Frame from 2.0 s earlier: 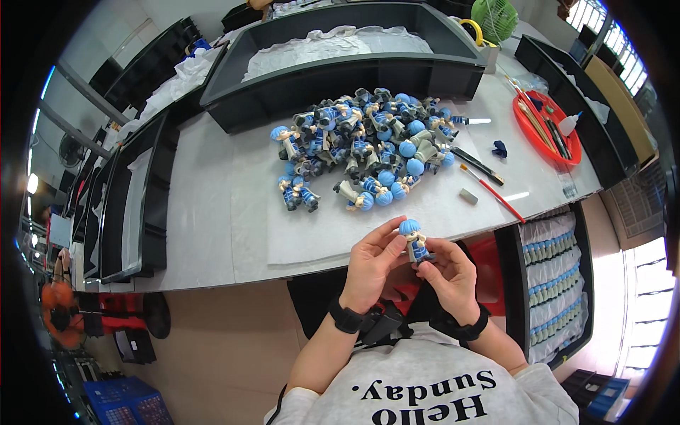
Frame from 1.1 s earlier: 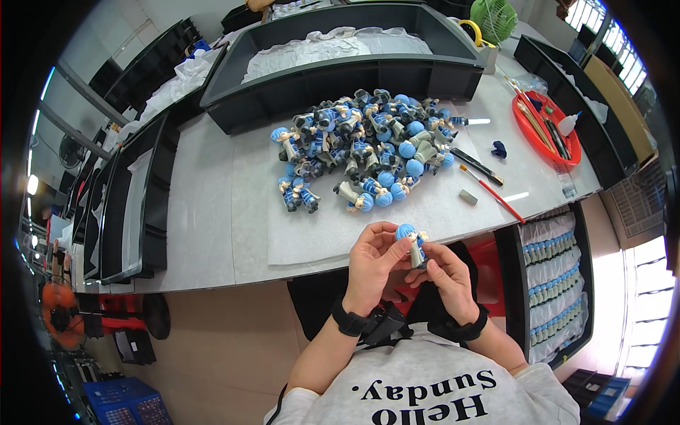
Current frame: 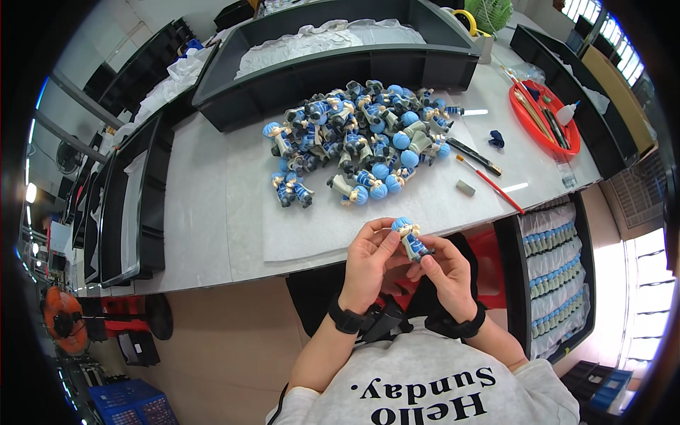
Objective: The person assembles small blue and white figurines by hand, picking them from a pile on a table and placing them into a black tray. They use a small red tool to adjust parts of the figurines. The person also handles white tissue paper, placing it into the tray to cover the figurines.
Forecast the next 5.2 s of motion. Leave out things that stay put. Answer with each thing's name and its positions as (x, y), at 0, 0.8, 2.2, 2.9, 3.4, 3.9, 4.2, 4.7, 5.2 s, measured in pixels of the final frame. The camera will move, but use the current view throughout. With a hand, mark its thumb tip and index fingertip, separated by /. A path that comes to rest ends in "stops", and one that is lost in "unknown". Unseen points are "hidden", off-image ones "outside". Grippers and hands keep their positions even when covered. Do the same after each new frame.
blue-haired figurine: (410, 239) (410, 240) (415, 240) (415, 240) (414, 243) (412, 244) (416, 245) (418, 242) (562, 280)
left hand: (393, 232)/(397, 221) (390, 229)/(400, 216) (408, 236)/(403, 217) (404, 239)/(403, 211) (401, 243)/(404, 221) (398, 232)/(402, 220) (405, 239)/(409, 226) (417, 260)/(416, 225) (463, 261)/(470, 241)
right hand: (424, 260)/(419, 240) (422, 265)/(439, 233) (438, 257)/(441, 233) (432, 260)/(437, 235) (427, 264)/(432, 241) (426, 262)/(430, 241) (428, 259)/(431, 241) (434, 254)/(430, 240) (558, 292)/(561, 285)

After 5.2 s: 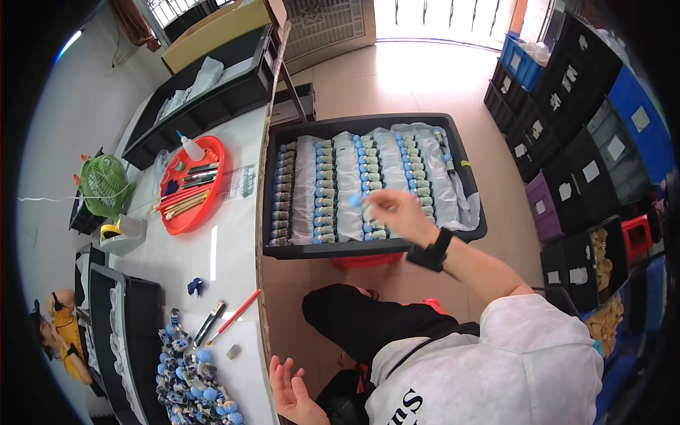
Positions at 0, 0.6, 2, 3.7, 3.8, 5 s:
blue-haired figurine: (362, 203) (453, 179) hidden hidden hidden hidden
blue-haired figurine: hidden hidden (193, 376) (272, 416) stops
left hand: (294, 377)/(278, 363) (293, 368)/(282, 357) (283, 409)/(272, 402) (262, 421)/(253, 408) stops
right hand: (376, 212)/(369, 204) (458, 187)/(458, 184) (205, 373)/(192, 376) (278, 411)/(284, 408) (279, 412)/(284, 408) (288, 416)/(263, 400)

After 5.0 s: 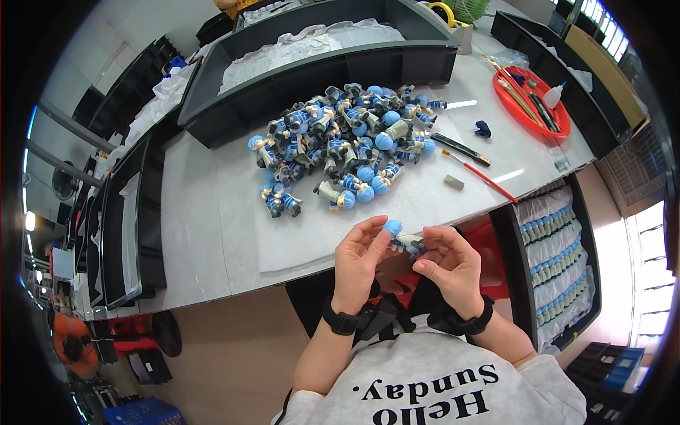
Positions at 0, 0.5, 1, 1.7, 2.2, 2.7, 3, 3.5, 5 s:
blue-haired figurine: (405, 239) (410, 241) (478, 249) (546, 344) stops
left hand: (387, 233)/(387, 215) (399, 242)/(397, 219) (442, 275)/(453, 241) (468, 270)/(479, 255) (471, 273)/(479, 263) (482, 259)/(486, 250) (488, 257)/(488, 236) (421, 270)/(416, 274) (611, 318)/(612, 315)
right hand: (418, 263)/(425, 230) (425, 260)/(429, 231) (482, 262)/(482, 249) (535, 348)/(538, 349) (558, 347)/(563, 347) (540, 347)/(554, 353) (532, 353)/(550, 358) (529, 347)/(544, 361) (579, 413)/(580, 410)

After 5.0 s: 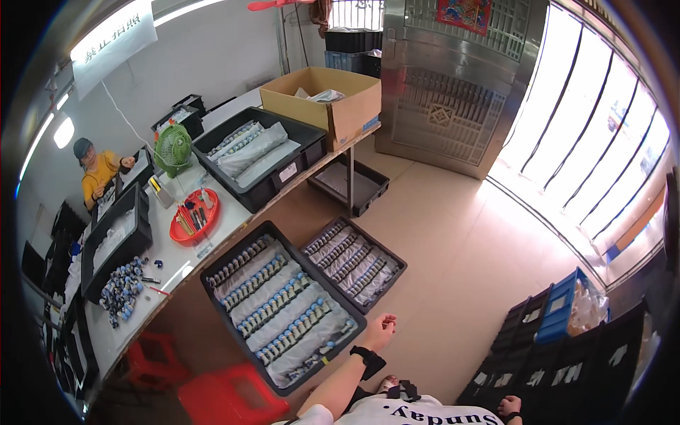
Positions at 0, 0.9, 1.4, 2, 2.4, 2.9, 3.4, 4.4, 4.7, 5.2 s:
white tissue paper sheet: (324, 97) (324, 97) (324, 97) (319, 113) (324, 99) (331, 52) (324, 82) stops
left hand: (388, 323)/(391, 318) (341, 225)/(339, 222) (331, 230)/(325, 230) (357, 204)/(352, 207) (351, 191)/(345, 193) (348, 184)/(343, 185) (355, 191)/(349, 193) (364, 196)/(358, 198) (363, 194)/(358, 197) (350, 169)/(344, 170)
right hand: (502, 401)/(503, 396) (434, 103)/(431, 101) (332, 80)/(327, 80) (321, 125)/(312, 123) (333, 119)/(325, 120) (323, 42)/(317, 37) (316, 119)/(309, 117) (329, 112)/(319, 122) (331, 113)/(324, 121) (315, 125)/(298, 124)

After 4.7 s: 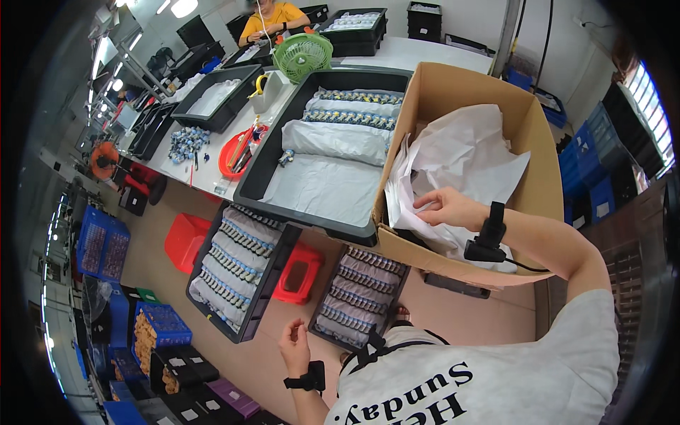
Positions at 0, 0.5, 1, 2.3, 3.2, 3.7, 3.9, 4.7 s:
white tissue paper sheet: (436, 229) (434, 217) (457, 213) (300, 379) (327, 341) (324, 326) (315, 322) (351, 305)
left hand: (302, 327)/(300, 320) (289, 310)/(287, 303) (347, 254)/(351, 240) (260, 248)/(228, 237) (374, 411)/(372, 408) (436, 394)/(445, 393) (441, 395)/(451, 395) (359, 329)/(371, 330)
right hand: (420, 217)/(416, 208) (402, 198)/(399, 169) (460, 168)/(456, 156) unknown

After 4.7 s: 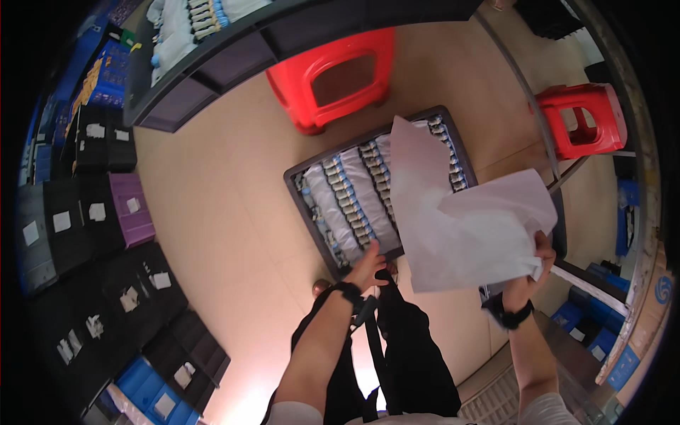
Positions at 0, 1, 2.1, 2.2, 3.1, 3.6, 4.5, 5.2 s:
white tissue paper sheet: (462, 221) (382, 172) (382, 195) (379, 195) (385, 187) (395, 181) (376, 193) (382, 195)
left hand: (374, 242)/(377, 249) (292, 212)/(283, 206) (337, 206)/(311, 193) (337, 205)/(311, 193) (319, 186)/(294, 184) (330, 233)/(306, 224) (351, 244)/(326, 239) (323, 184)/(300, 186)
right hand: (520, 249)/(534, 249) (458, 207)/(460, 200) (423, 158)/(431, 139) (421, 155)/(429, 137) (426, 131)/(437, 119) (434, 190)/(448, 173) (470, 200)/(478, 193) (471, 195)/(479, 191)

